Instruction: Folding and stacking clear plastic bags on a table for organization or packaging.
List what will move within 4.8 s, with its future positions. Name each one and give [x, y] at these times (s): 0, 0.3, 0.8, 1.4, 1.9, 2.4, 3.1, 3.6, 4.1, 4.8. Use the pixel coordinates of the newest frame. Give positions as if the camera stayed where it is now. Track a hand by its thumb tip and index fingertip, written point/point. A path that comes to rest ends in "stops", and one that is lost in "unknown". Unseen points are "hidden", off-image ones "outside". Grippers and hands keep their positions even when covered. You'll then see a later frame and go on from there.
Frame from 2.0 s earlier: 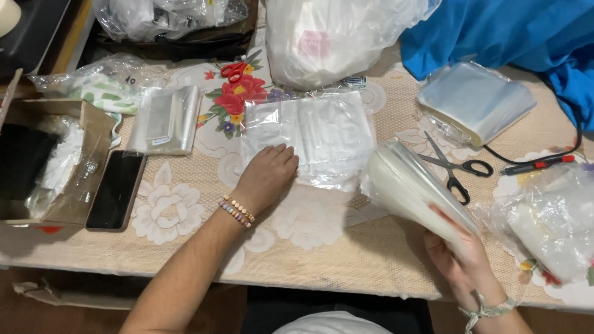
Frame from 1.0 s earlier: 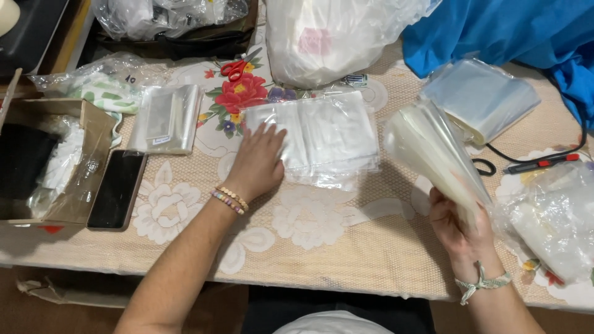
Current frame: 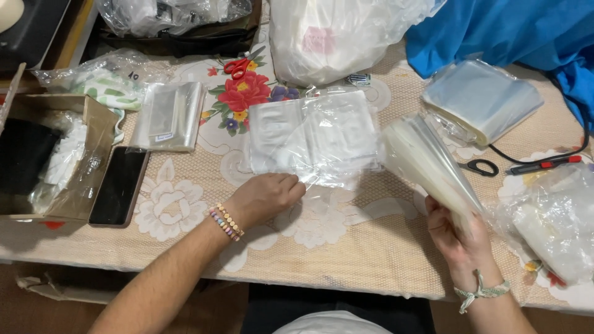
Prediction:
folded stack of clear plastic bags: [431, 169] [437, 171] [436, 172] [470, 167] [448, 167] [440, 175] [415, 210] [382, 263] [389, 239] [389, 272]
single clear plastic wrapper bag: [316, 148] [315, 148] [316, 146] [312, 152] [320, 152] [320, 159] [318, 160] [333, 188] [331, 188] [376, 185]
left hand: [289, 186]/[290, 196] [276, 192]/[290, 194] [285, 182]/[294, 192] [262, 128]/[259, 121] [338, 212]/[328, 206] [306, 204]/[310, 216] [316, 201]/[324, 194] [311, 202]/[339, 185] [320, 205]/[360, 187] [344, 213]/[353, 200]
right hand: [450, 191]/[449, 175] [462, 194]/[459, 178] [460, 196]/[457, 179] [489, 192]/[489, 178] [472, 193]/[469, 176] [464, 200]/[460, 182] [462, 206]/[415, 205] [422, 245]/[418, 239] [414, 235]/[412, 228] [436, 261]/[431, 260]

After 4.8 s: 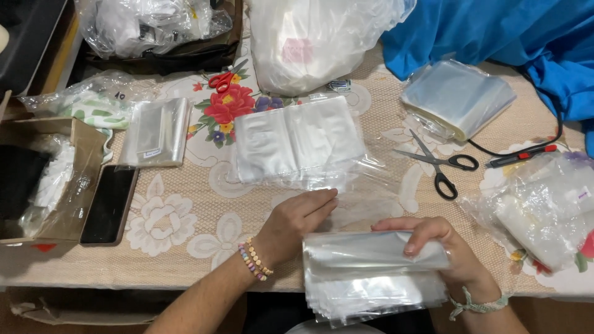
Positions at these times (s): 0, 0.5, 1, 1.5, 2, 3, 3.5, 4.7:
folded stack of clear plastic bags: [373, 271] [374, 228] [386, 202] [398, 176] [355, 195] [364, 251] [352, 254] [354, 199]
single clear plastic wrapper bag: [357, 187] [363, 167] [354, 187] [346, 163] [346, 164] [310, 158] [308, 156] [315, 159]
left hand: [329, 216]/[336, 204] [340, 201]/[344, 164] [303, 195]/[345, 157] [322, 182]/[337, 130] [339, 187]/[348, 165] [315, 189]/[320, 167] [313, 185]/[324, 174] [311, 183]/[324, 168]
right hand: [417, 258]/[411, 256] [420, 236]/[427, 228] [407, 219]/[412, 203] [417, 217]/[438, 203] [386, 244]/[405, 252] [400, 253]/[401, 245] [385, 242]/[382, 244] [381, 195]/[380, 191]

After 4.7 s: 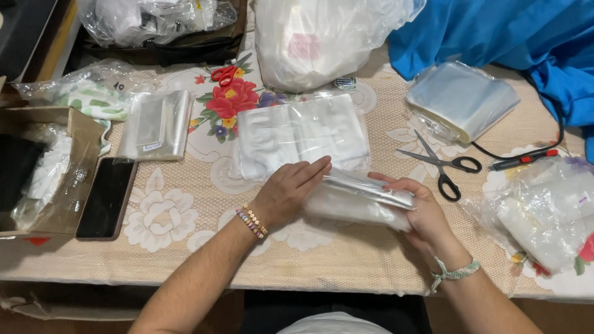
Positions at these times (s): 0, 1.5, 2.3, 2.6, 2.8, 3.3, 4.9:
folded stack of clear plastic bags: [358, 199] [388, 188] [360, 211] [356, 223] [357, 231] [375, 210] [322, 184]
single clear plastic wrapper bag: [320, 158] [322, 151] [324, 157] [326, 162] [323, 168] [313, 187] [340, 195]
left hand: [315, 182]/[330, 167] [295, 165]/[315, 144] [314, 195]/[317, 171] [292, 185]/[315, 154] [288, 181]/[319, 159] [320, 202]/[337, 190] [371, 261]/[401, 243]
right hand: [385, 196]/[385, 192] [407, 219]/[427, 196] [396, 225]/[406, 221] [395, 247]/[385, 241] [386, 258]/[380, 255] [397, 222]/[402, 214] [358, 188]/[348, 191]

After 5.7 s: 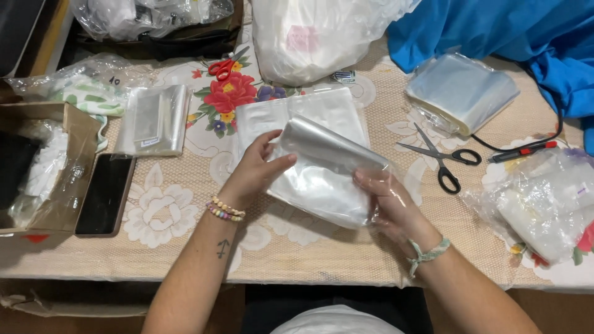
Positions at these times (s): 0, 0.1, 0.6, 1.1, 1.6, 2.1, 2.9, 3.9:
folded stack of clear plastic bags: [327, 172] [330, 173] [330, 156] [305, 114] [327, 125] [342, 147] [338, 170] [330, 175]
single clear plastic wrapper bag: [340, 176] [343, 176] [348, 157] [321, 108] [330, 115] [341, 140] [340, 165] [334, 170]
left hand: [296, 160]/[285, 135] [303, 169]/[307, 153] [309, 179]/[310, 156] [284, 146]/[289, 120] [297, 164]/[297, 143] [317, 183]/[307, 174] [310, 160]/[304, 147] [295, 138]/[299, 137]
right hand: [354, 172]/[358, 176] [358, 168]/[362, 169] [360, 115]/[350, 90] [396, 75]/[398, 71] [362, 42]/[377, 31] [358, 86]/[375, 81] [381, 138]/[385, 125] [397, 143]/[386, 144]

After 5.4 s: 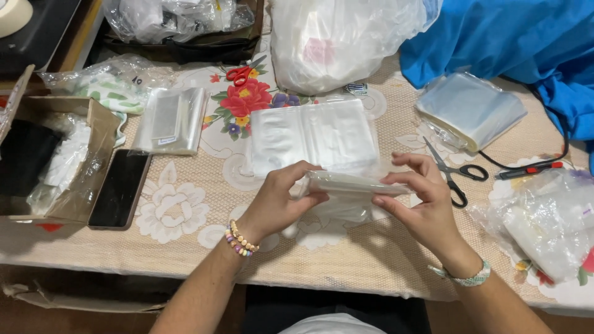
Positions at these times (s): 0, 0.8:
folded stack of clear plastic bags: [351, 193] [265, 144]
single clear plastic wrapper bag: [351, 190] [265, 144]
left hand: [327, 198]/[323, 179] [185, 94]/[150, 95]
right hand: [374, 197]/[382, 180] [278, 129]/[280, 129]

